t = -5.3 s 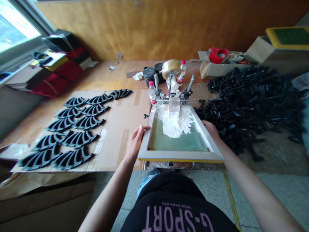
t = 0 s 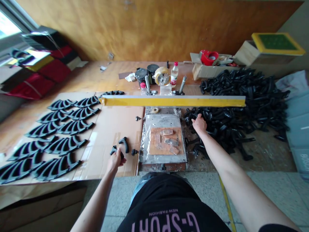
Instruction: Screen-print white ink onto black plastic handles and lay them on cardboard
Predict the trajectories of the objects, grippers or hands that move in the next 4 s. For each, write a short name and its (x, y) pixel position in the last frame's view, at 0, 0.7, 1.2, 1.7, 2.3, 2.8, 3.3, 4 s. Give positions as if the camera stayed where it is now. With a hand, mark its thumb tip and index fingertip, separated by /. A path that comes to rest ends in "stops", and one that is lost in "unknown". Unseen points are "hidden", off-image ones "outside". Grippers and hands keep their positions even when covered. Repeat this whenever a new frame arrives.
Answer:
screen-printing frame with yellow edge: (171, 101) (176, 102) (167, 137) (166, 137) (174, 119) (172, 98) (172, 98) (171, 133)
ink-covered squeegee: (166, 91) (166, 91) (165, 118) (166, 137) (167, 88) stops
black plastic handle: hidden (165, 139) hidden hidden (163, 139) (152, 147) hidden hidden
left hand: (123, 147)/(125, 153) (122, 99)/(139, 106) (146, 142)/(142, 135) (146, 142)/(144, 137) (125, 113)/(136, 114) (155, 146)/(159, 150) unknown
right hand: (193, 119)/(198, 116) (169, 140)/(164, 139) (167, 122)/(166, 113) (170, 140)/(165, 142) (189, 106)/(188, 108) (162, 145)/(162, 146) (198, 134)/(199, 133) unknown

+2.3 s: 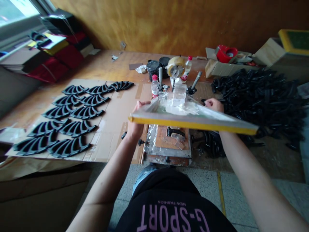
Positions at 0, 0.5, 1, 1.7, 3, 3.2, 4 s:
screen-printing frame with yellow edge: (183, 114) (184, 93) (184, 93) (178, 128) (180, 125) (189, 104) (188, 93)
black plastic handle: (175, 132) (160, 139) hidden hidden hidden hidden (125, 139)
black plastic handle: hidden hidden (199, 139) hidden hidden (175, 133) (118, 144)
left hand: (141, 102)/(150, 105) (163, 138)/(166, 143) unknown
right hand: (201, 102)/(199, 105) (169, 139)/(169, 139) (205, 132)/(206, 131) unknown

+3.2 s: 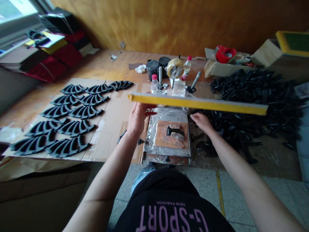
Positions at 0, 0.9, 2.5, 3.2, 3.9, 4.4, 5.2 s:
screen-printing frame with yellow edge: (188, 103) (187, 92) (172, 130) (188, 106) (177, 106) stops
ink-covered squeegee: (179, 89) (179, 89) (173, 129) (179, 89) stops
black plastic handle: (134, 132) (134, 132) (134, 132) (134, 132) (134, 132) (133, 127) (134, 111)
black plastic handle: (128, 135) (128, 135) (128, 135) (128, 135) (128, 135) (127, 129) (129, 110)
black plastic handle: hidden (125, 138) (125, 138) (125, 138) (125, 138) (121, 131) (122, 107)
black plastic handle: (175, 131) (118, 143) (117, 143) (117, 143) (117, 143) (115, 133) (117, 105)
black plastic handle: hidden (197, 129) hidden (173, 131) (114, 151) (106, 136) (111, 104)
left hand: (138, 95)/(149, 95) (122, 141)/(126, 147) (152, 136)/(151, 131) (135, 93)/(150, 98) (120, 146)/(129, 149) (115, 136)/(120, 144) (129, 119)/(128, 113)
right hand: (191, 115)/(192, 117) (198, 133)/(197, 131) (177, 134)/(173, 135) (193, 111)/(194, 112) (135, 141)/(136, 140) (129, 139)/(131, 134) (136, 144)/(137, 135)

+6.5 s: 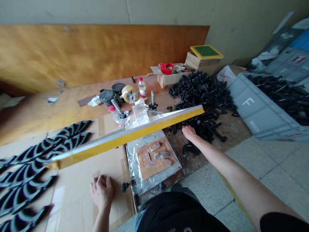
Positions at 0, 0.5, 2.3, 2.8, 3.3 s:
screen-printing frame with yellow edge: (142, 131) (142, 131) (154, 158) (144, 121) (144, 121)
ink-covered squeegee: (141, 114) (141, 114) (145, 129) (138, 108) (138, 108)
black plastic handle: hidden (176, 131) hidden (153, 152) hidden
left hand: (109, 177)/(106, 174) (107, 173)/(104, 170) (119, 169)/(124, 162) (134, 157)/(140, 155) unknown
right hand: (185, 130)/(183, 130) (174, 134)/(174, 133) (148, 127)/(145, 118) (156, 155)/(158, 153) (184, 136)/(182, 136)

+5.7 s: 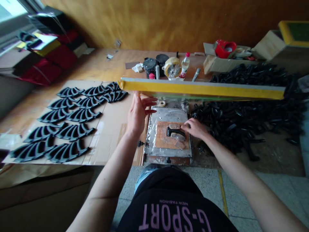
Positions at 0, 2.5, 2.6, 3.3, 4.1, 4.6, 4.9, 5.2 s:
screen-printing frame with yellow edge: (191, 90) (177, 130) (174, 133) (171, 130) (186, 112) (187, 92) stops
ink-covered squeegee: (177, 82) (177, 82) (177, 82) (176, 133) (179, 88) stops
black plastic handle: hidden hidden hidden hidden (174, 132) (158, 138) (143, 141) (125, 145)
left hand: (137, 97)/(147, 97) (141, 120)/(149, 123) (144, 126)/(150, 127) (152, 135)/(151, 130) (132, 98)/(147, 101) (156, 137)/(161, 142) unknown

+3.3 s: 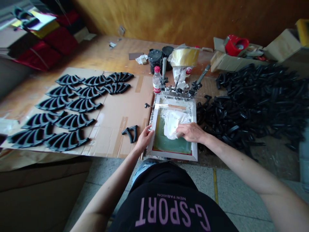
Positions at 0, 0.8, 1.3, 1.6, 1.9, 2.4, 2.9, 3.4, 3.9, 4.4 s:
screen-printing frame with yellow edge: (174, 127) (195, 109) (197, 88) (197, 88) (197, 88) (181, 128) (174, 127) (174, 127) (199, 87) (189, 84)
ink-covered squeegee: (180, 131) (192, 83) (192, 83) (192, 83) (192, 83) (192, 83) (179, 132) (180, 129) hidden hidden
black plastic handle: hidden (179, 130) (163, 135) (147, 137) (129, 141) stops
black plastic handle: hidden hidden hidden hidden (180, 130) hidden hidden hidden (177, 129) (125, 138)
left hand: (153, 131)/(152, 126) (138, 91)/(153, 96) (158, 133)/(163, 138) unknown
right hand: (181, 132)/(177, 134) (199, 111)/(199, 111) (175, 136)/(175, 137) (211, 133)/(210, 131) (183, 130)/(179, 127) (202, 117)/(197, 116) (179, 130)/(176, 131) (175, 130)/(171, 127) (185, 124)/(189, 125) (185, 136)/(180, 136)

